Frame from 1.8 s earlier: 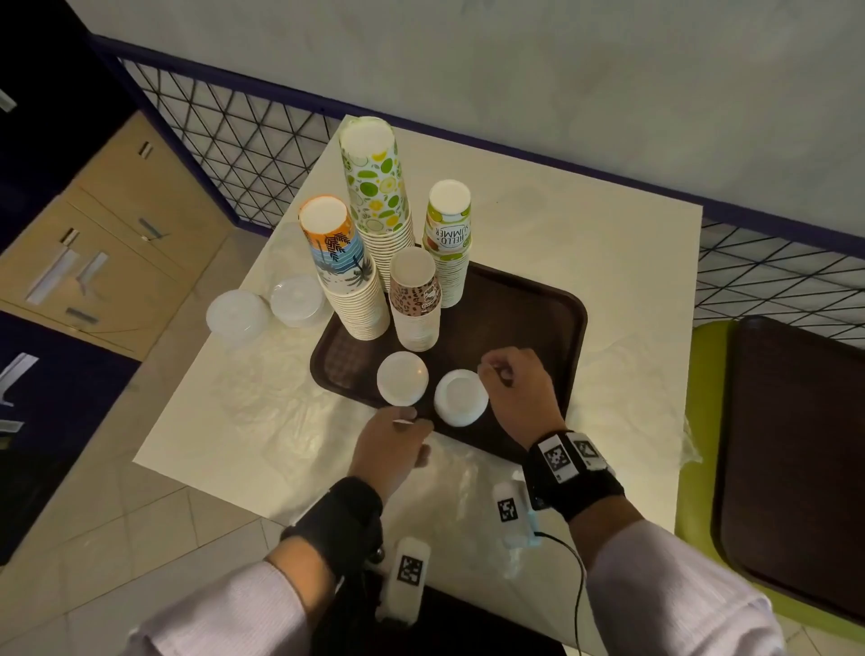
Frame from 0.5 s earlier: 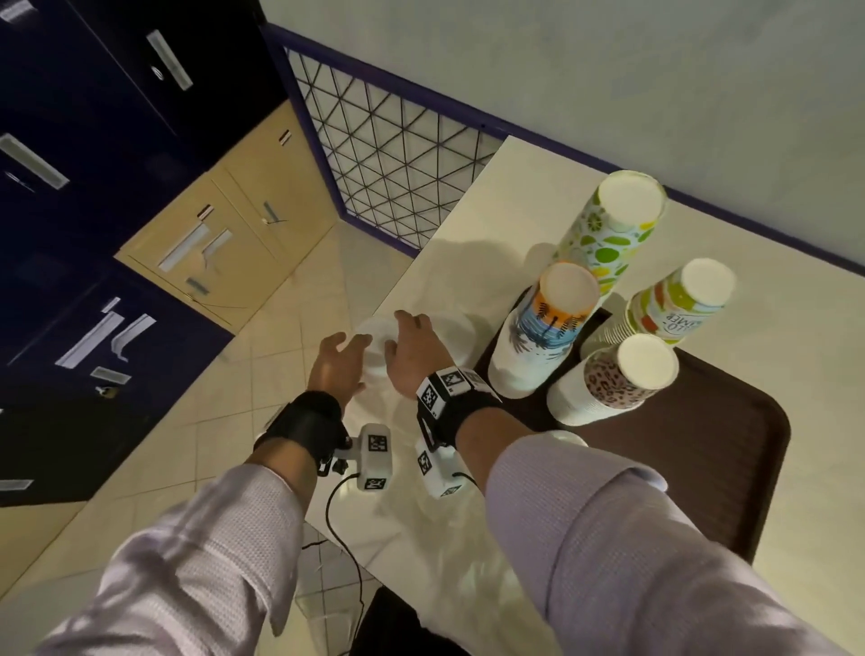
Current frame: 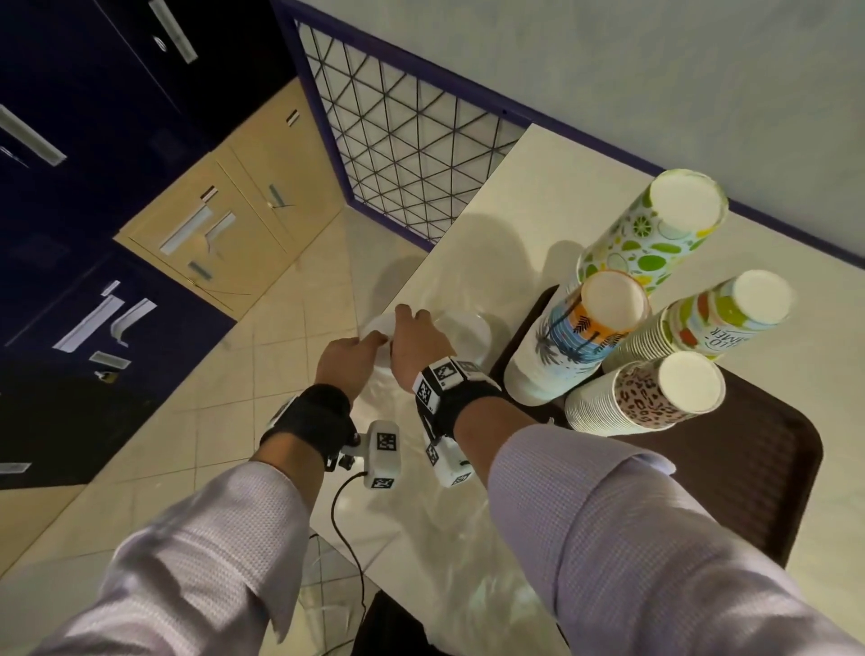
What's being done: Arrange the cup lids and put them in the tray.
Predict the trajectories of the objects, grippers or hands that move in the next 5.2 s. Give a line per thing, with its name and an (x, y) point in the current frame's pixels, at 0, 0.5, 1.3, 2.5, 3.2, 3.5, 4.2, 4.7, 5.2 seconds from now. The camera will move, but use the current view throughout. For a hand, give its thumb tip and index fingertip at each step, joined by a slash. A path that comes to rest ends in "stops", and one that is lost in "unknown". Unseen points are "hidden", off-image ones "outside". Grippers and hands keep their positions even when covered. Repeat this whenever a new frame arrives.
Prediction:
stack of translucent white lids: (383, 335) (380, 330) (378, 366) (512, 500) (550, 496) (548, 495) (573, 513) (798, 599) (748, 583)
stack of translucent white lids: (465, 334) (465, 334) (465, 334) (465, 345) (470, 348) (469, 351) (448, 379) (522, 488) (590, 527)
left hand: (380, 338)/(386, 356) (390, 329)/(376, 342) (380, 346)/(364, 328) (458, 329)/(428, 311) (495, 354)/(438, 317) (500, 363)/(437, 323) (481, 377)/(446, 353) (558, 497)/(497, 422) (617, 513)/(558, 448)
right hand: (401, 349)/(400, 318) (398, 350)/(396, 308) (404, 362)/(425, 331) (520, 481)/(523, 460) (557, 476)/(565, 465) (558, 477)/(563, 460) (585, 496)/(586, 476) (820, 583)/(811, 555) (757, 562)/(759, 551)

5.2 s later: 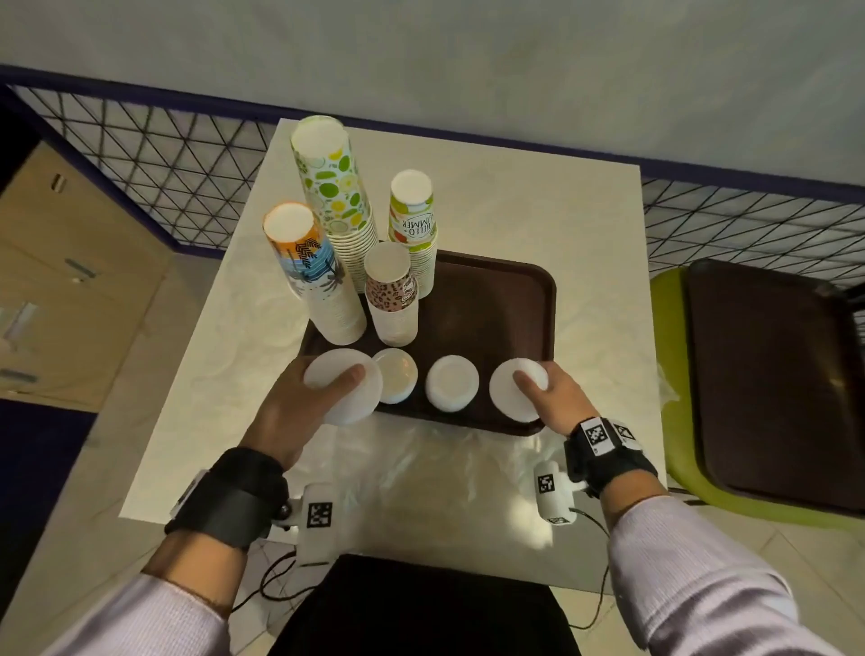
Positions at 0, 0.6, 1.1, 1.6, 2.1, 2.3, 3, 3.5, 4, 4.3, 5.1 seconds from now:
stack of translucent white lids: (343, 385) (329, 390) (319, 370) (332, 367) stops
stack of orange-and-blue palm tree cups: (315, 273) (315, 273) (315, 273) (315, 273) (315, 273) (315, 273) (315, 273) (314, 271) (315, 271) (314, 271) (334, 274)
stack of leopard print cups: (392, 293) (392, 293) (392, 293) (392, 293) (392, 293) (392, 293) (392, 293) (382, 299) (391, 299) (424, 304) (457, 311)
left hand: (359, 368)/(340, 354) (341, 368)/(320, 363) (310, 352)/(302, 357) (332, 359)/(309, 351) (327, 361)/(303, 346) (327, 362)/(299, 348) (298, 283)/(230, 240) (334, 270)/(292, 226) (333, 270)/(293, 227) (333, 270)/(291, 226) (354, 285)/(316, 236)
right hand: (517, 371)/(529, 367) (509, 375)/(522, 367) (521, 371)/(530, 356) (525, 375)/(529, 361) (522, 379)/(523, 364) (520, 379)/(523, 363) (459, 271)/(476, 232) (358, 299)/(370, 241) (381, 301)/(374, 246) (415, 301)/(410, 249) (449, 223)/(475, 163)

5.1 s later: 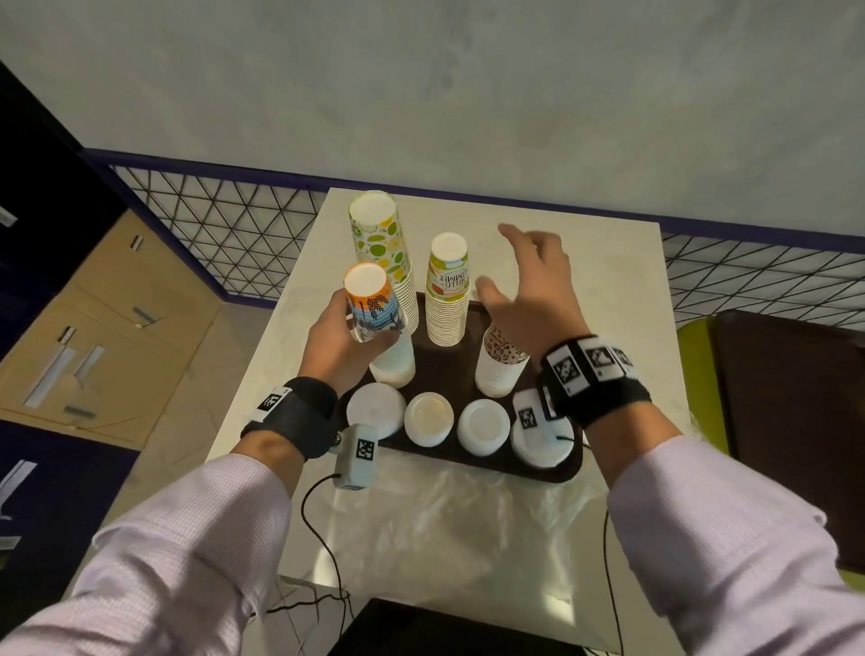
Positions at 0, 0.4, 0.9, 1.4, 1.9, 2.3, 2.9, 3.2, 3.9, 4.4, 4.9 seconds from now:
stack of leopard print cups: (501, 352) (501, 352) (501, 352) (501, 352) (507, 344) (549, 328) (569, 316) (562, 317) (576, 320) (575, 322) (571, 325)
stack of Hello Summer cups: (447, 287) (443, 289) (447, 314) (449, 310) (449, 310) (467, 314) (491, 303) (489, 304) (501, 309) (505, 308) (501, 314)
left hand: (397, 332)/(365, 289) (394, 332)/(366, 291) (397, 334)/(372, 291) (408, 318)/(354, 259) (481, 303)/(479, 250) (474, 298)/(466, 252) (507, 305)/(475, 277) (511, 329)/(479, 290) (516, 337)/(495, 298) (522, 333)/(493, 289) (515, 341)/(494, 299)
right hand: (484, 278)/(506, 227) (429, 272)/(421, 218) (439, 294)/(433, 267) (491, 338)/(522, 258) (491, 344)/(500, 295) (530, 328)/(545, 283) (538, 322)/(573, 286) (532, 336)/(561, 297) (548, 342)/(573, 309) (549, 350)/(578, 309) (551, 350)/(573, 314)

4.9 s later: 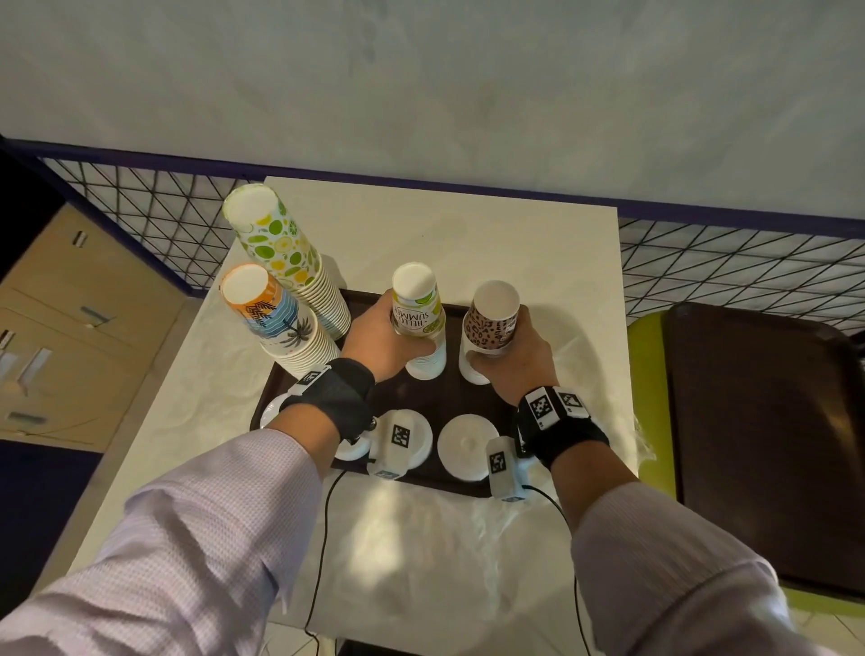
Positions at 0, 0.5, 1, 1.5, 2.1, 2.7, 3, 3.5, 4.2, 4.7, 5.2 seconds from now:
stack of orange-and-blue palm tree cups: (278, 321) (278, 321) (278, 321) (278, 321) (291, 327) (330, 308) (329, 305) (322, 308) (366, 303) stops
stack of leopard print cups: (488, 330) (487, 331) (470, 339) (470, 339) (470, 339) (470, 339) (470, 339) (470, 339) (470, 339) (470, 339) (490, 342)
stack of Hello Summer cups: (419, 317) (418, 318) (413, 314) (413, 314) (413, 314) (413, 314) (413, 314) (393, 336) (410, 344) (421, 328) (421, 328)
tall stack of green citrus pattern cups: (285, 257) (285, 257) (285, 257) (285, 257) (281, 258) (286, 275) (283, 285) (274, 275) stops
left hand: (434, 346)/(414, 300) (436, 348)/(411, 300) (386, 348)/(352, 294) (134, 196)/(143, 184) (274, 295)/(246, 222) (299, 298)/(277, 252) (295, 312)/(273, 258) (322, 288)/(303, 218) (374, 299)/(359, 233) (384, 313)/(342, 232) (380, 316)/(351, 267)
right hand: (471, 356)/(497, 315) (465, 359)/(498, 318) (488, 368)/(525, 321) (251, 350)/(282, 272) (272, 329)/(262, 264) (320, 308)/(314, 249) (316, 308)/(317, 240) (375, 307)/(383, 236) (421, 323)/(404, 291) (485, 323)/(525, 266) (471, 341)/(505, 306)

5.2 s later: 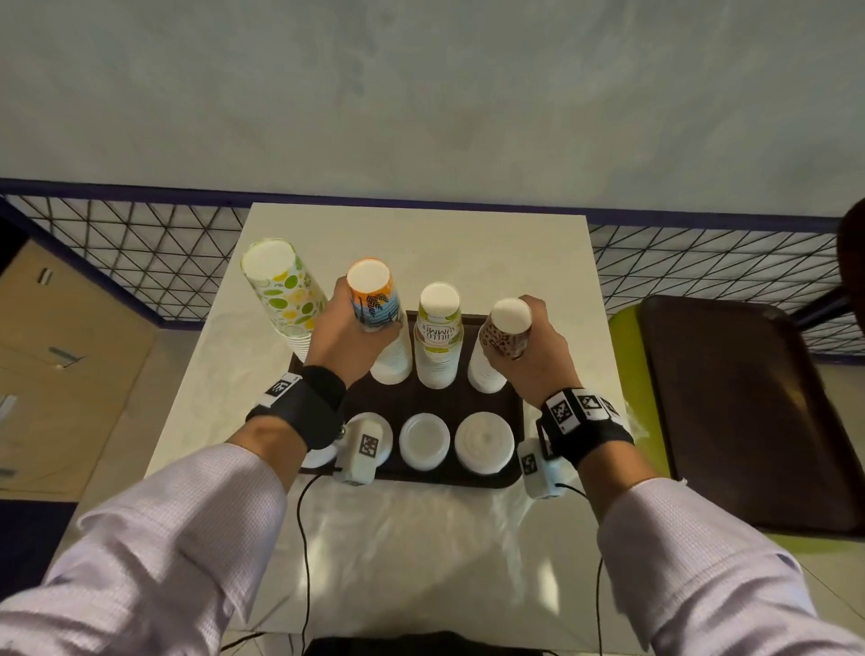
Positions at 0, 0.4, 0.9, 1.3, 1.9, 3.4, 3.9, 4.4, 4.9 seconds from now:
stack of Hello Summer cups: (438, 335) (438, 335) (435, 344) (434, 344) (431, 344) (338, 361) stops
tall stack of green citrus pattern cups: (289, 299) (289, 299) (289, 299) (289, 299) (289, 299) (308, 312) stops
left hand: (398, 327)/(367, 284) (400, 341)/(371, 293) (395, 344)/(366, 298) (400, 343)/(369, 296) (400, 342)/(369, 295) (326, 330)/(298, 287) (326, 328)/(299, 284) (325, 330)/(291, 287) (303, 419)/(273, 380)
right hand: (485, 342)/(512, 309) (466, 302)/(476, 252) (432, 329)/(424, 296) (428, 327)/(423, 290) (425, 327)/(421, 288) (358, 312)/(360, 261) (360, 314)/(360, 260) (354, 316)/(356, 248) (406, 372)/(408, 325)

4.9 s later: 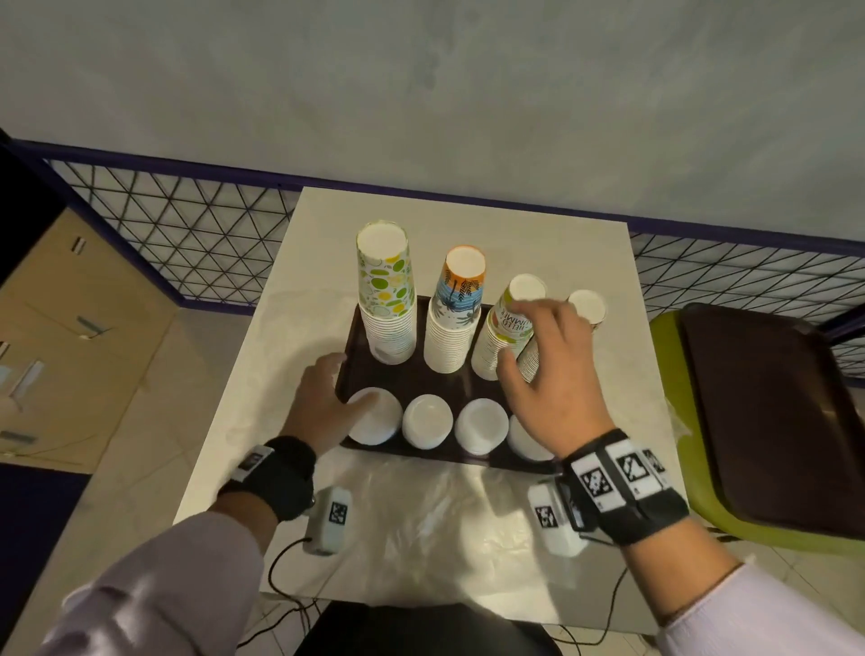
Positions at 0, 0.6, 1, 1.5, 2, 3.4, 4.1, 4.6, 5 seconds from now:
stack of translucent white lids: (373, 415) (380, 413) (383, 410) (385, 402) (377, 404) (381, 387) stops
stack of small white lids: (427, 421) (427, 421) (428, 420) (427, 420) (427, 420) (425, 419) (428, 417) (430, 407) (430, 401)
left hand: (374, 395)/(343, 357) (400, 443)/(395, 384) (402, 432)/(398, 394) (409, 429)/(396, 371) (375, 444)/(373, 410) (424, 414)/(413, 448) (420, 407)/(424, 430) (438, 401)/(431, 415) (441, 390)/(414, 396)
right hand: (507, 350)/(512, 307) (423, 449)/(421, 408) (420, 449)/(415, 408) (422, 441)/(414, 406) (421, 443)/(416, 404) (426, 403)/(443, 393) (426, 404)/(440, 400) (435, 390)/(442, 394) (437, 383)/(439, 384)

